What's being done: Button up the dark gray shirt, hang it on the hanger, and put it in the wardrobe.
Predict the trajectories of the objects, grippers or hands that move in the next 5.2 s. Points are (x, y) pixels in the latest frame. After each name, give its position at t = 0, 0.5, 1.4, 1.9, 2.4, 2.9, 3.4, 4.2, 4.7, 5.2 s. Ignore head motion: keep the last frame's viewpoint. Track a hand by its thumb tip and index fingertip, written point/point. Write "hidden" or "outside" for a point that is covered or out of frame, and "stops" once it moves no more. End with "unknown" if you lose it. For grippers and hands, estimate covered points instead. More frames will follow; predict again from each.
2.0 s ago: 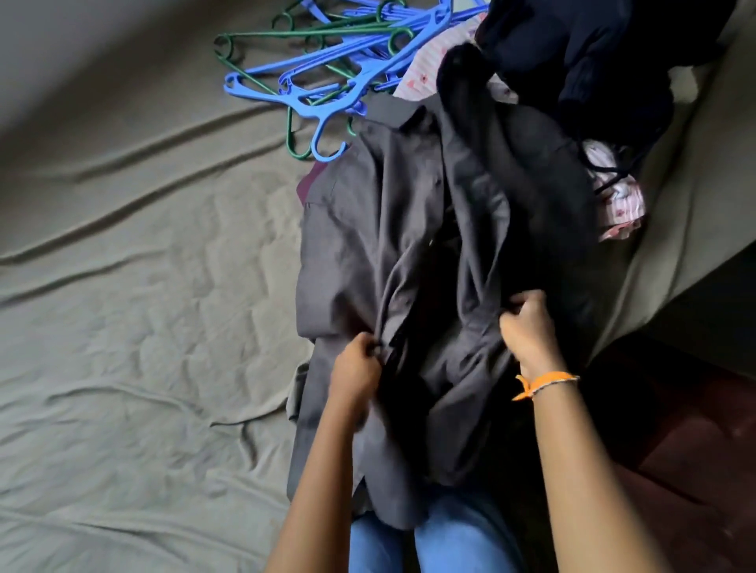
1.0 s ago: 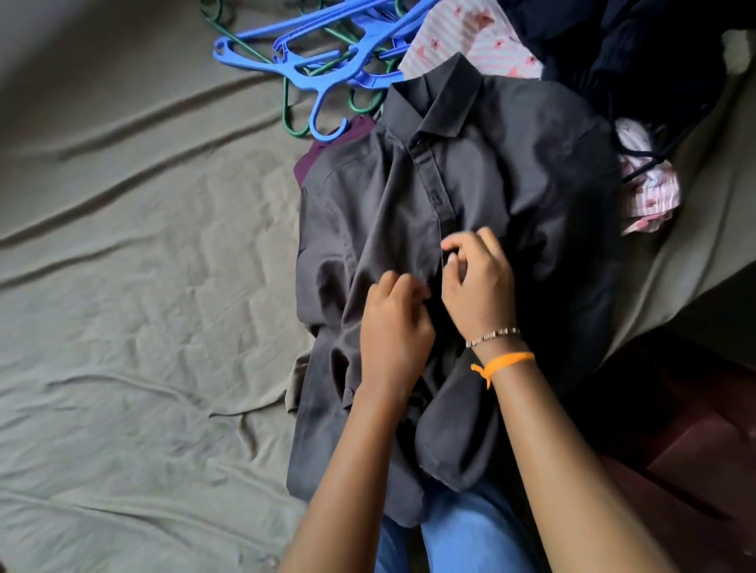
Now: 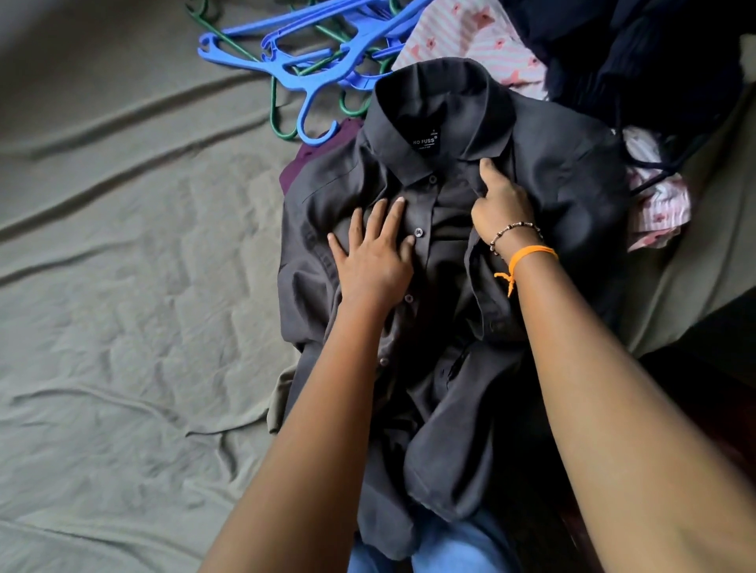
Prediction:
dark gray shirt: (446, 278) (444, 286) (442, 290) (442, 295) (443, 294) (444, 288) (443, 290) (442, 302) (440, 304) (436, 323)
left hand: (408, 234)/(397, 196) (415, 281)/(406, 279) (427, 291)/(428, 301) (427, 290)/(431, 298) (436, 301)/(440, 310) (434, 291)/(442, 303) (407, 347)/(400, 336) (413, 328)/(405, 320) (418, 333)/(414, 337) (404, 374)/(407, 383)
right hand: (488, 200)/(480, 154) (455, 264)/(466, 220) (447, 295)/(447, 288) (439, 297)/(442, 291) (452, 295)/(447, 299) (451, 295)/(450, 297) (469, 346)/(482, 336) (470, 371)/(470, 375) (458, 370)/(462, 374) (435, 381)/(439, 386)

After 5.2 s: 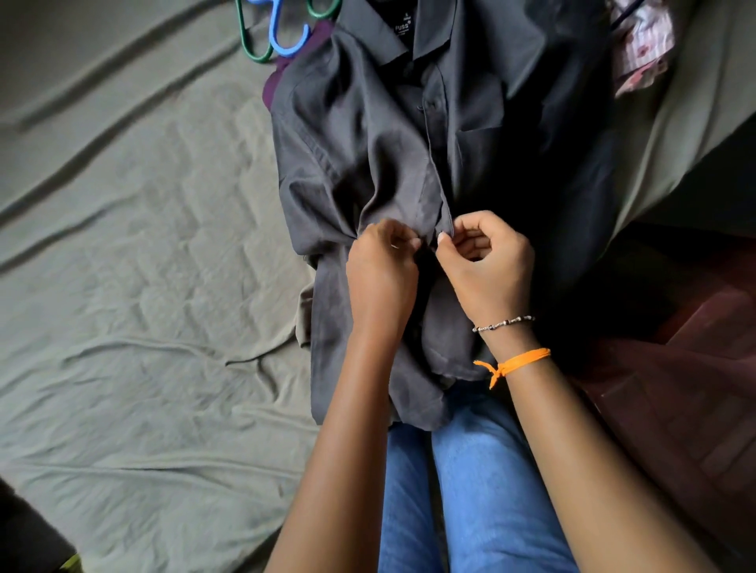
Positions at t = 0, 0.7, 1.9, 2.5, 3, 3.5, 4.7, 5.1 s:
dark gray shirt: (435, 177) (439, 176) (438, 180) (437, 224) (426, 228) (424, 234) (430, 238) (425, 248)
left hand: (413, 240)/(417, 244) (432, 243)/(438, 243) (395, 289)/(390, 288) (403, 331)/(404, 319) (378, 313)/(385, 317) (404, 327)/(411, 318) (413, 325)/(418, 334) (420, 328)/(424, 348)
right hand: (443, 233)/(446, 234) (440, 242)/(439, 238) (474, 292)/(476, 288) (492, 401)/(488, 406) (412, 316)/(441, 307) (430, 318)/(438, 324) (416, 329)/(425, 328) (427, 333)/(427, 335)

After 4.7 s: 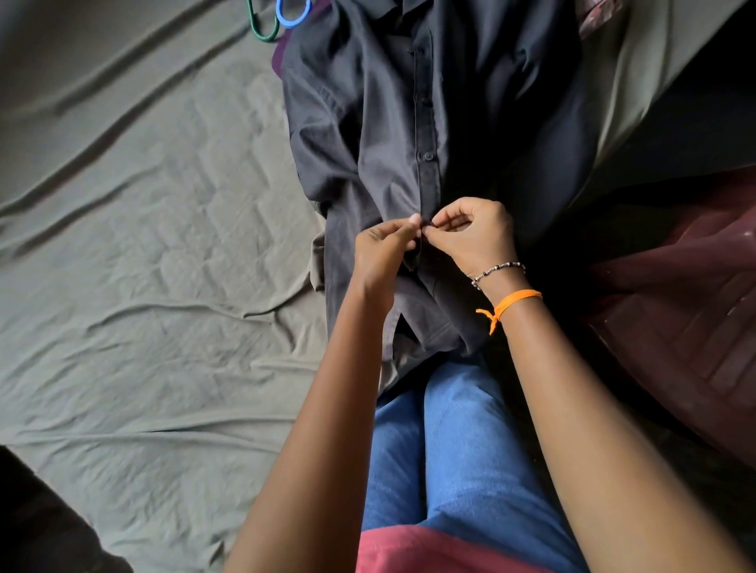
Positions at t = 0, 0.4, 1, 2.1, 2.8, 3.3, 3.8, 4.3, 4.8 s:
dark gray shirt: (431, 132) (427, 136) (428, 155) (419, 166) (428, 168) (436, 168) (434, 168) (430, 165) (427, 164)
left hand: (421, 222)/(427, 229) (428, 223)/(433, 232) (399, 260)/(387, 247) (400, 304)/(379, 292) (405, 291)/(407, 291) (429, 295)/(433, 296) (426, 300)/(435, 299) (425, 290)/(433, 302) (436, 331)/(420, 303)
right hand: (424, 228)/(433, 226) (434, 224)/(435, 220) (434, 290)/(437, 283) (453, 277)/(453, 270) (445, 291)/(449, 290) (434, 296)/(438, 291) (433, 296)/(439, 297) (427, 299)/(435, 296) (461, 276)/(462, 275)

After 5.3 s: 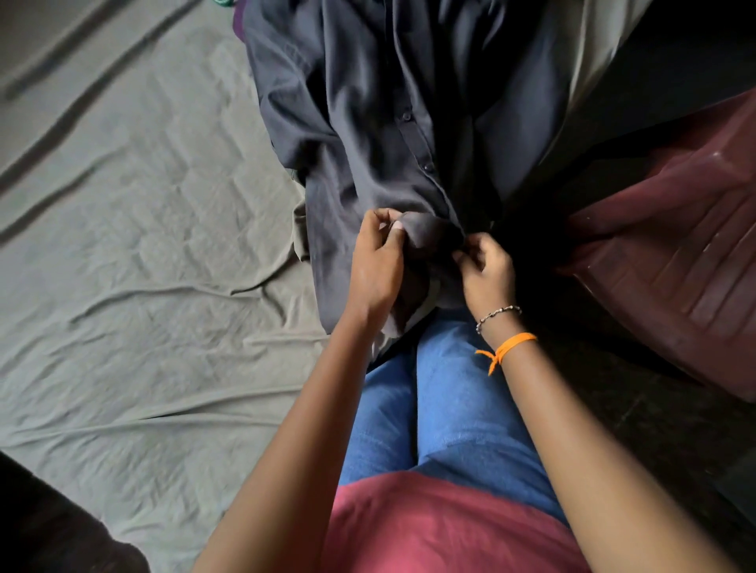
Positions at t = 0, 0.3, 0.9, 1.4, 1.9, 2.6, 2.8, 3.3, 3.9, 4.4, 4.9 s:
dark gray shirt: (408, 113) (410, 116) (405, 125) (408, 126) (409, 125) (412, 123) (413, 124) (412, 124) (408, 81) outside outside
left hand: (400, 227)/(402, 221) (418, 271)/(392, 241) (433, 276)/(422, 263) (439, 258)/(440, 267) (448, 266)/(452, 282) (452, 269)/(452, 280) (452, 269)/(450, 278) (450, 261)/(452, 277) (407, 229)/(408, 224) outside outside
right hand: (459, 256)/(456, 247) (449, 235)/(492, 213) (470, 263)/(474, 249) (457, 270)/(466, 268) (453, 271)/(457, 269) (458, 275)/(463, 274) (461, 272)/(465, 271) (454, 267)/(453, 266) (450, 221)/(450, 218) outside outside

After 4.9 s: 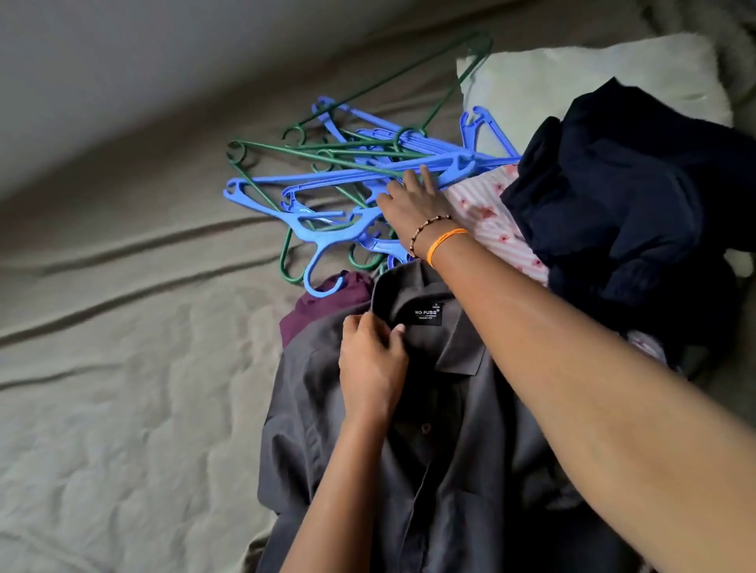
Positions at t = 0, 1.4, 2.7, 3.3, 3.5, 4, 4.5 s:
dark gray shirt: (437, 455) (436, 487) (435, 479) (421, 507) (438, 507) (426, 521) outside
blue plastic hanger: (337, 210) (404, 217) (486, 150) (423, 183) (419, 235) (425, 249) (472, 267)
green plastic hanger: (313, 181) (331, 218) (329, 227) stops
left hand: (395, 326)/(385, 337) (336, 295)/(340, 282) (369, 271)/(352, 275) (331, 266)/(334, 260) (349, 265)/(352, 280) (327, 261)/(346, 276) (176, 188)/(334, 278)
right hand: (408, 203)/(387, 191) (463, 248)/(449, 231) (517, 233)/(504, 237) (481, 258)/(493, 274) (529, 303)/(521, 332) (495, 321)/(526, 262) (651, 295)/(675, 235)

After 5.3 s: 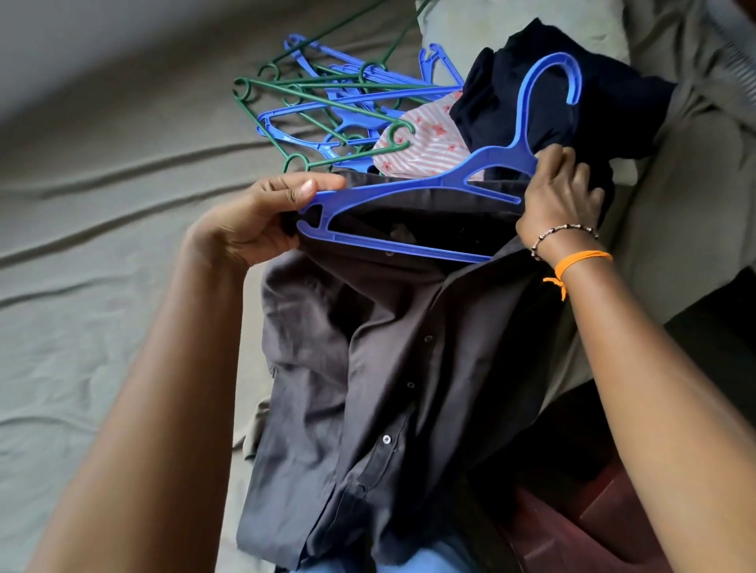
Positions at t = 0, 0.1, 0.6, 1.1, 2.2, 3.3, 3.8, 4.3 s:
dark gray shirt: (408, 354) (405, 353) (408, 352) (425, 342) (418, 353) (416, 342) (417, 347) (421, 348)
blue plastic hanger: (478, 201) (477, 202) (488, 205) (454, 209) (446, 234) stops
left hand: (317, 192)/(340, 186) (314, 193)/(345, 187) (342, 208)/(351, 208) (426, 245)/(394, 227) (410, 337)/(424, 327) (410, 342)/(409, 350) (422, 340)/(415, 342) (443, 327)/(443, 321)
right hand: (549, 204)/(549, 161) (548, 208)/(546, 162) (542, 224)/(550, 189) (510, 223)/(513, 190) (438, 324)/(450, 305) (442, 312)/(457, 306) (448, 315)/(448, 314) (465, 321)/(472, 319)

